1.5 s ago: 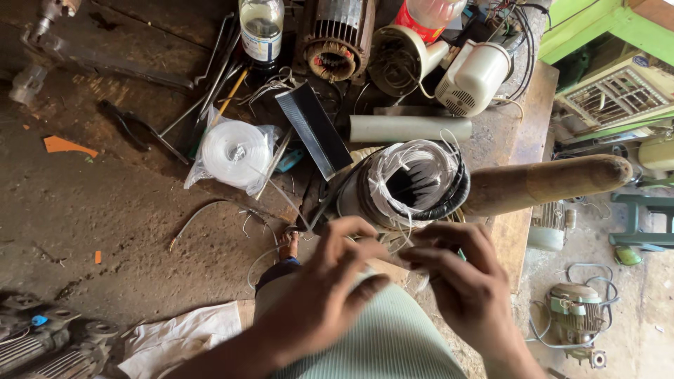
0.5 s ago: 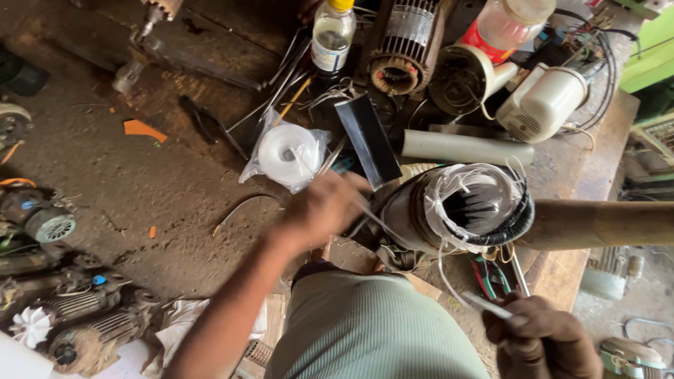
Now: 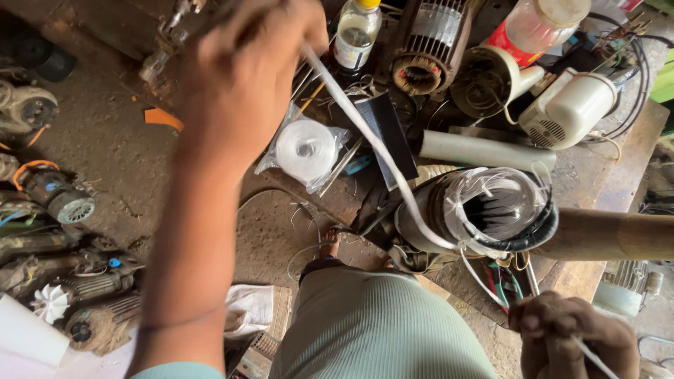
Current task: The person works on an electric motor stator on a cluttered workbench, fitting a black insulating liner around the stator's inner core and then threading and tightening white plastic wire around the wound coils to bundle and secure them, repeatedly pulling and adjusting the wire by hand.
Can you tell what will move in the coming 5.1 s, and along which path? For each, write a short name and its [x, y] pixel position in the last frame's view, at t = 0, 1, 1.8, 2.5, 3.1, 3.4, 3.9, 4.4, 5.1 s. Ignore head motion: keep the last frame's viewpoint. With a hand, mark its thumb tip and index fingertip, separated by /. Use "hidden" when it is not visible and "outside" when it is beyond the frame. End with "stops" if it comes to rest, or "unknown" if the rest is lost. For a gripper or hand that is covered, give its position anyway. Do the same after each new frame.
motor stator with white coils: [487, 211] [487, 211] [464, 212] [475, 213] [503, 215] stops
white plastic binding strip: [419, 221] [460, 232] [466, 228] [464, 222] [486, 252] [486, 258] [496, 282] [526, 278] [487, 257]
left hand: [289, 41]/[306, 50] [435, 260]/[459, 255] [457, 269]/[441, 249] [462, 258]/[459, 244] [487, 287]/[475, 271] [491, 282]/[482, 259] [528, 208]/[516, 215] [495, 232]/[496, 228] [531, 175]/[533, 185]
right hand: [570, 343]/[567, 335] [595, 276]/[603, 257] [504, 223]/[487, 223] [506, 220]/[486, 216] [443, 283]/[445, 267] [448, 278]/[457, 262] [528, 339]/[557, 315] [633, 349]/[589, 340] [530, 332]/[503, 339]

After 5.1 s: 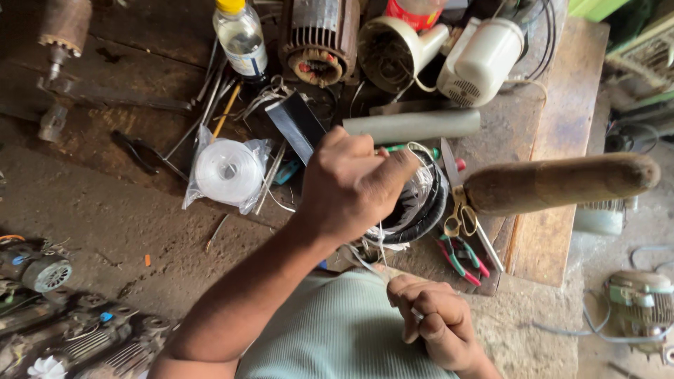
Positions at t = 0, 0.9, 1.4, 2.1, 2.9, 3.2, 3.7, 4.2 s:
motor stator with white coils: [405, 200] [389, 204] [384, 203] stops
white plastic binding strip: [379, 253] [453, 198] [403, 265] [370, 269] [376, 275] [371, 272] [364, 245] [462, 259]
left hand: [401, 160]/[401, 171] [364, 235]/[368, 234] [331, 259]/[332, 245] [367, 352]/[364, 323] [348, 301]/[360, 302] [342, 297]/[321, 265] [305, 225]/[292, 207] [395, 269]/[418, 251]
right hand: [432, 320]/[423, 326] [422, 206]/[423, 166] [496, 291]/[485, 288] [379, 309]/[371, 284] [385, 302]/[383, 284] [453, 318]/[436, 309] [545, 266]/[514, 257] [457, 220]/[469, 215]

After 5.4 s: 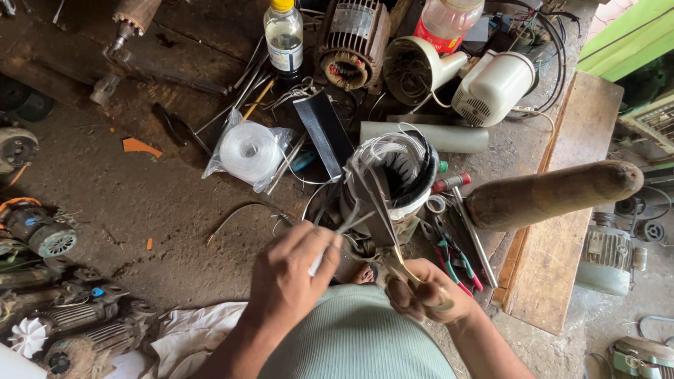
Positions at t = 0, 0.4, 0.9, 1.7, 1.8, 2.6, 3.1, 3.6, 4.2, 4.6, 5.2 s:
motor stator with white coils: [390, 177] [390, 177] [390, 177] [398, 154] [392, 142] [394, 193] [375, 213] [367, 256] [377, 234] [387, 232] [392, 233]
white plastic binding strip: [339, 234] [291, 264] [405, 250] [410, 226] [406, 216] [449, 199] [415, 208] [391, 215] [410, 196] [333, 163] [317, 188]
brass-handled scissors: [389, 242] [475, 238] [432, 182] stops
left hand: [336, 241]/[331, 241] [273, 253]/[283, 271] [391, 275]/[393, 293] [439, 175]/[399, 174] [431, 149]/[395, 142] [367, 234]/[377, 200] [353, 233]/[345, 214] [349, 289]/[335, 256] [329, 199]/[347, 180] [360, 279]/[345, 193] [371, 294]/[377, 251]
right hand: [436, 287]/[409, 303] [453, 276]/[458, 290] [443, 251]/[431, 236] [470, 144]/[444, 141] [476, 116]/[428, 117] [461, 207]/[440, 185] [378, 225]/[394, 202] [386, 214]/[398, 210] [443, 194]/[407, 193] [428, 190]/[408, 198] [413, 191]/[416, 193]

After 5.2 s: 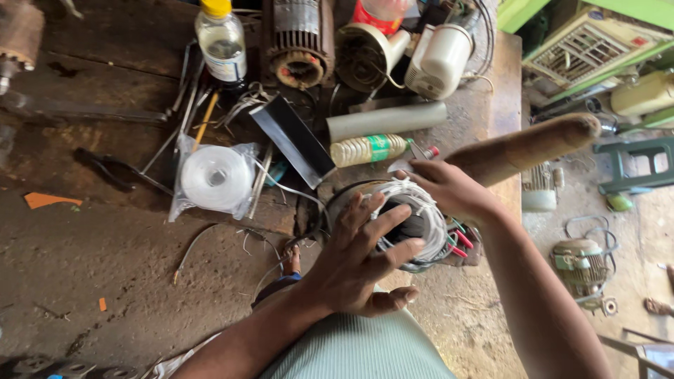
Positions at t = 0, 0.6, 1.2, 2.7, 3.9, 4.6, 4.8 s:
motor stator with white coils: [395, 221] [393, 193] [401, 190] [391, 190] [387, 192] [388, 198] [391, 199]
white plastic binding strip: [305, 196] [405, 238] [448, 253] [429, 269] [429, 257] [419, 247] [418, 246]
left hand: [410, 288]/[408, 247] [398, 187]/[380, 196] [417, 238]/[409, 199] [417, 238]/[381, 215] [424, 234]/[392, 225] [397, 239]/[384, 220] [392, 245]/[388, 208]
right hand: [404, 176]/[403, 176] [423, 175]/[408, 173] [416, 230]/[424, 206] [418, 231]/[404, 209] [422, 245]/[402, 215] [425, 229]/[407, 209] [423, 224]/[409, 208]

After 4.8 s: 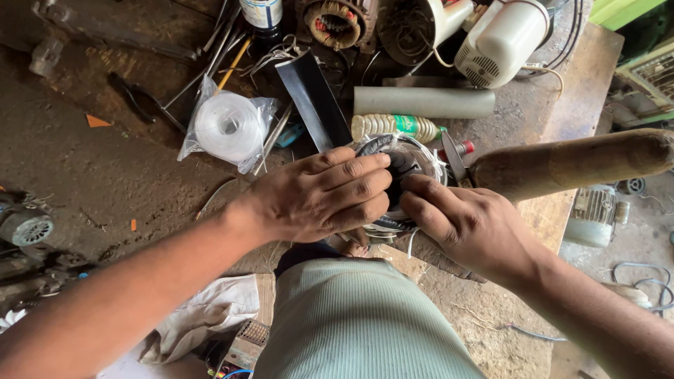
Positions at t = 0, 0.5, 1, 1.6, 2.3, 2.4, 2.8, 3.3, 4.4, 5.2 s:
motor stator with white coils: [392, 184] [392, 187] [396, 190] [392, 182] [391, 173] [393, 174] [397, 171] [386, 176] stops
white plastic binding strip: [411, 244] [414, 246] [418, 250] [415, 241] [449, 237] [457, 220] [452, 257] [419, 243] [402, 302] [429, 243]
left hand: [375, 235]/[382, 193] [379, 214]/[377, 208] [381, 209]/[371, 209] [380, 212]/[382, 209] [422, 227]/[394, 205] [421, 230]/[392, 206] [414, 236]/[402, 183] [380, 256]/[369, 237] [394, 343]/[376, 318] [388, 254]/[384, 234]
right hand: [424, 221]/[409, 199] [426, 227]/[412, 203] [422, 226]/[413, 207] [424, 225]/[411, 195] [447, 206]/[428, 179] [469, 210]/[469, 167] [504, 195]/[506, 156] [435, 168]/[416, 152] [411, 295]/[405, 287] [461, 178]/[456, 158]

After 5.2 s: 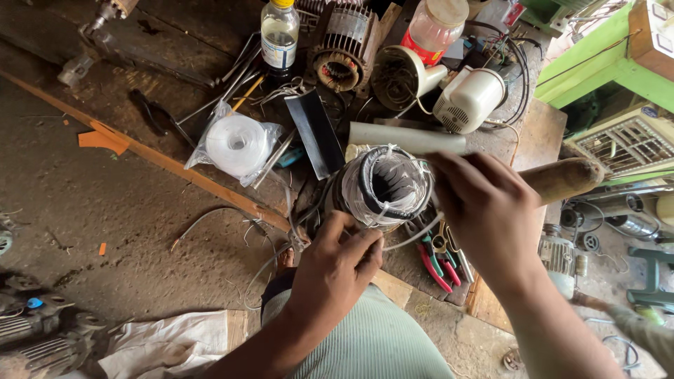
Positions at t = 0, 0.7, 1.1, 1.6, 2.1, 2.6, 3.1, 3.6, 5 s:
motor stator with white coils: [379, 187] [379, 187] [379, 187] [379, 187] [379, 187] [380, 183] [381, 183] [387, 186] [398, 162]
white plastic binding strip: [413, 237] [407, 236] [411, 239] [402, 239] [412, 243] [452, 243] [394, 205] [400, 239] [407, 246]
left hand: [378, 250]/[375, 232] [401, 263]/[372, 229] [401, 246]/[377, 232] [397, 286]/[406, 250] [445, 207]/[432, 201] [373, 212]/[392, 189] [387, 229]/[386, 200] [378, 210]/[377, 199] [376, 196]/[364, 178]
right hand: [438, 182]/[435, 166] [405, 186]/[395, 193] [407, 194]/[398, 195] [425, 243]/[404, 230] [414, 265]/[398, 278] [482, 232]/[459, 246] [405, 204]/[411, 197] [404, 259]/[408, 260] [435, 300]/[444, 312]

